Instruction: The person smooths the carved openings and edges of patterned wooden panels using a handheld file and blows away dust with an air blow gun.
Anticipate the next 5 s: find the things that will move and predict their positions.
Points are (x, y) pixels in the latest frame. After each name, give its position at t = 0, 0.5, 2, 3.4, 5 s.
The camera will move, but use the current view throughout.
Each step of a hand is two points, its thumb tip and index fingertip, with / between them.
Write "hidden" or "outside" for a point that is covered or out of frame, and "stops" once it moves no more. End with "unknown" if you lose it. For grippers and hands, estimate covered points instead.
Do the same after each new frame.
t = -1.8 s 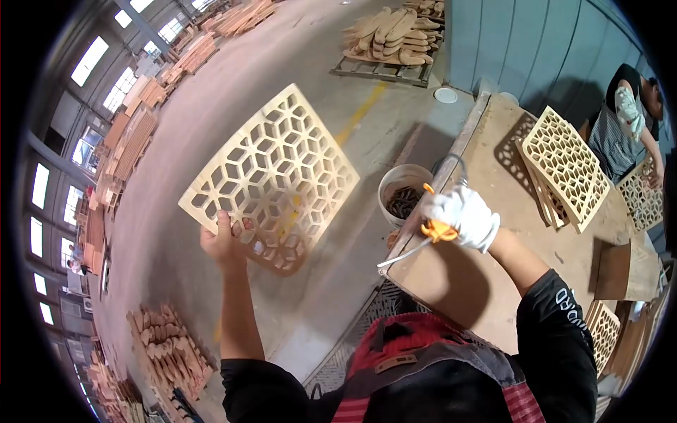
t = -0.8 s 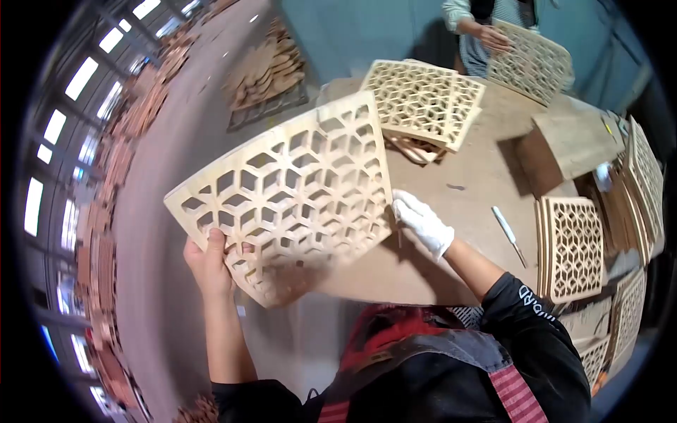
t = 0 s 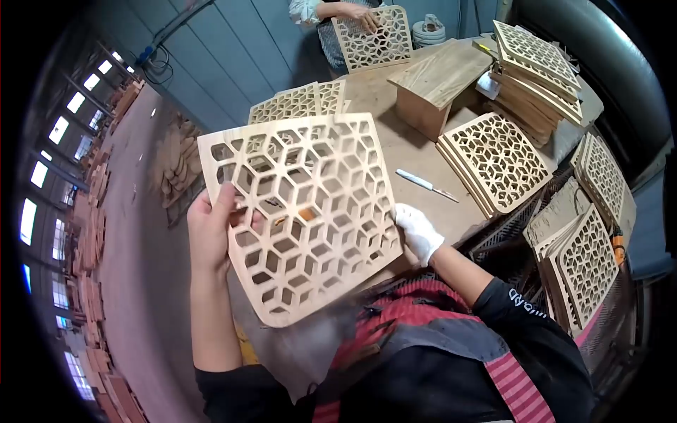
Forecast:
patterned wooden lattice panel: (305, 211) (375, 124) (366, 175) (393, 169) (418, 163)
left hand: (228, 183)/(239, 192) (269, 133)/(281, 126) (302, 177)/(303, 187) (380, 190)/(359, 185) (410, 185)/(385, 168)
right hand: (390, 213)/(382, 211) (458, 121)/(448, 126) (433, 167)/(431, 162) (449, 185)/(445, 172) (448, 178)/(442, 194)

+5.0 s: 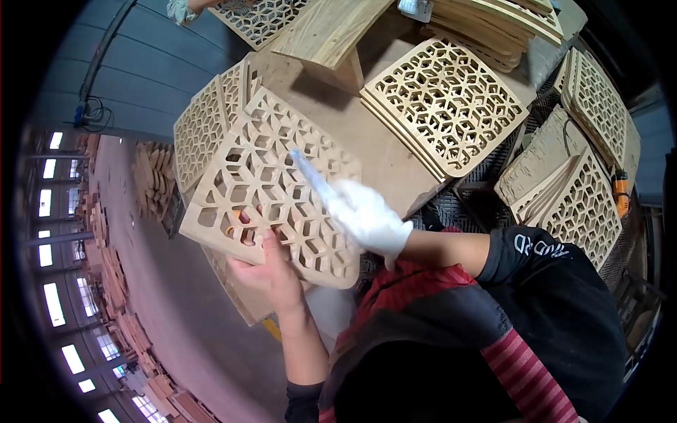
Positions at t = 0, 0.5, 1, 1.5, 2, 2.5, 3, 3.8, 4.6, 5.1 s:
patterned wooden lattice panel: (277, 190) (293, 195) (273, 205) (274, 206) (284, 210) (299, 217) (296, 215) (317, 200) hidden hidden
hand file with pale blue handle: (323, 188) (295, 220) (338, 160) (405, 126) (398, 149) (414, 156) (439, 287) (447, 237) hidden hidden
left hand: (267, 229)/(236, 218) (254, 252)/(236, 231) (237, 268)/(228, 250) (233, 274)/(222, 252) (239, 263)/(233, 256) (256, 260)/(256, 248) (257, 250)/(263, 242) (326, 256)/(310, 238) (403, 193)/(401, 187) (402, 199)/(403, 193)
right hand: (325, 194)/(331, 207) (315, 232)/(302, 215) (354, 179)/(341, 181) (407, 134)/(404, 139) (401, 152)/(401, 158) (413, 166)/(410, 164) (428, 291)/(435, 286) (445, 237)/(445, 237) (440, 198)/(440, 198) (419, 226)/(418, 222)

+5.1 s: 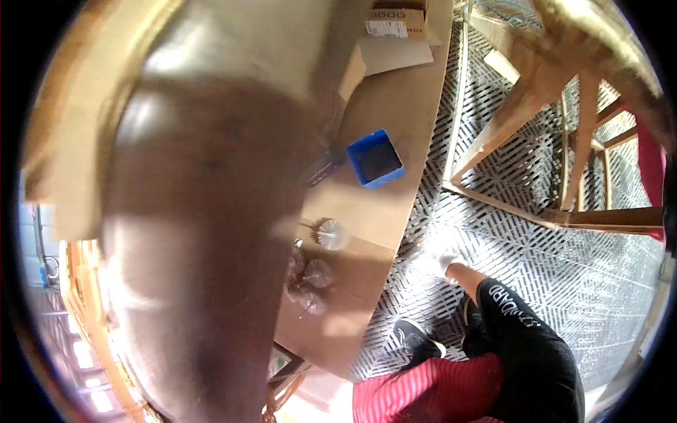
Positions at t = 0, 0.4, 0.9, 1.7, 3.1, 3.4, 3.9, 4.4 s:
patterned wooden lattice panel: hidden (130, 384) (117, 394) hidden hidden hidden hidden hidden
thin brown sanding stick: hidden (448, 349) hidden (45, 201) hidden hidden hidden hidden
right hand: (431, 268)/(426, 261) (464, 382)/(466, 367) unknown

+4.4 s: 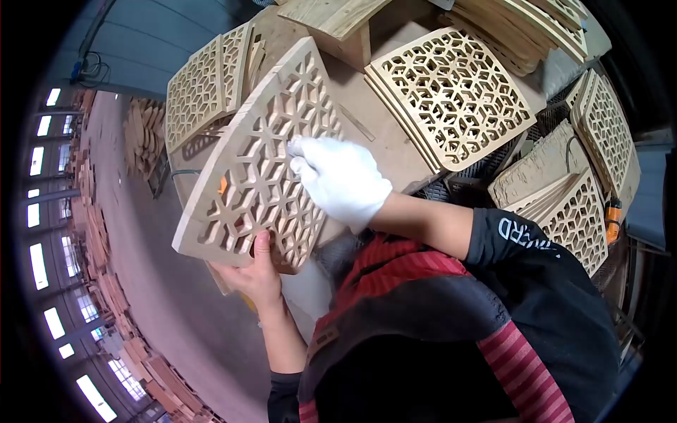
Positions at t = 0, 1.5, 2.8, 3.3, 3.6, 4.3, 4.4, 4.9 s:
hand file with pale blue handle: (297, 150) (299, 144) (334, 154) (317, 181) (316, 172) (310, 175) (311, 177) (327, 174)
left hand: (259, 231)/(207, 225) (271, 223)/(217, 220) (247, 223)/(206, 215) (250, 217)/(206, 208) (251, 216)/(205, 206) (255, 221)/(207, 216) (255, 220)/(207, 214) (256, 229)/(212, 224)
right hand: (299, 165)/(299, 152) (304, 151)/(304, 144) (342, 163)/(342, 147) (324, 183)/(330, 176) (322, 172)/(333, 167) (315, 172)/(327, 173) (310, 174)/(322, 173) (328, 173)/(342, 171)

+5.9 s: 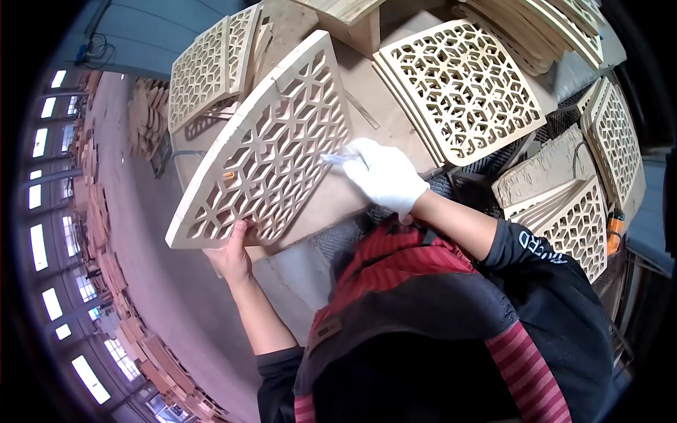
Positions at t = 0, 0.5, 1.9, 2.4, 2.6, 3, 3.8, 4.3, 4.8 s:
patterned wooden lattice panel: (273, 150) (265, 147) (288, 179) (291, 183) (292, 184) (283, 172) (292, 185) (273, 136) (284, 145)
hand file with pale blue handle: (337, 159) (313, 150) (378, 83) (378, 83) (379, 83) (379, 87) (388, 106) (356, 11) (367, 24)
left hand: (240, 218)/(214, 204) (236, 214)/(211, 201) (217, 204)/(239, 196) (217, 202)/(233, 195) (216, 203)/(232, 194) (210, 204)/(226, 192) (231, 218)/(234, 192) (206, 206)/(249, 197) (218, 224)/(246, 222)
right hand: (352, 165)/(350, 163) (338, 167)/(315, 137) (358, 96)/(366, 106) (361, 104)/(361, 108) (361, 105)/(359, 109) (351, 111)/(354, 99) (364, 146)/(327, 109) (328, 34)/(341, 48) (344, 42)/(353, 60)

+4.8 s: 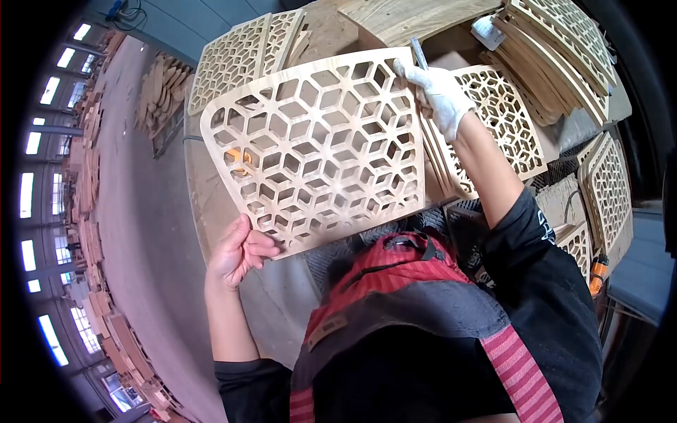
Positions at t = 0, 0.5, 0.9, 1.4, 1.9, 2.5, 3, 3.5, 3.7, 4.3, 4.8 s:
patterned wooden lattice panel: (323, 151) (326, 159) (319, 158) (323, 164) (338, 160) (365, 167) (404, 162) (458, 144) (476, 144) (511, 145) (512, 143)
hand file with pale blue handle: (421, 59) (419, 65) (409, 63) (406, 65) (437, 70) (460, 80) (511, 105) (549, 142) (551, 151) (581, 149) (585, 152)
left hand: (235, 215)/(264, 218) (254, 220)/(263, 237) (255, 221)/(264, 229) (251, 216)/(266, 215) (242, 200)/(268, 201) (263, 192)/(288, 205) (315, 181)/(333, 201) (386, 160)/(397, 175) (403, 155)/(413, 166) (425, 142)/(443, 157) (416, 144)/(433, 156)
right hand: (398, 70)/(400, 88) (396, 71)/(404, 92) (385, 79)/(386, 97) (383, 79)/(387, 99) (417, 72)/(412, 83) (441, 79)/(435, 86) (496, 111)/(498, 120) (539, 142)/(540, 148) (543, 150)/(543, 159) (569, 150)/(563, 148) (572, 153)/(568, 147)

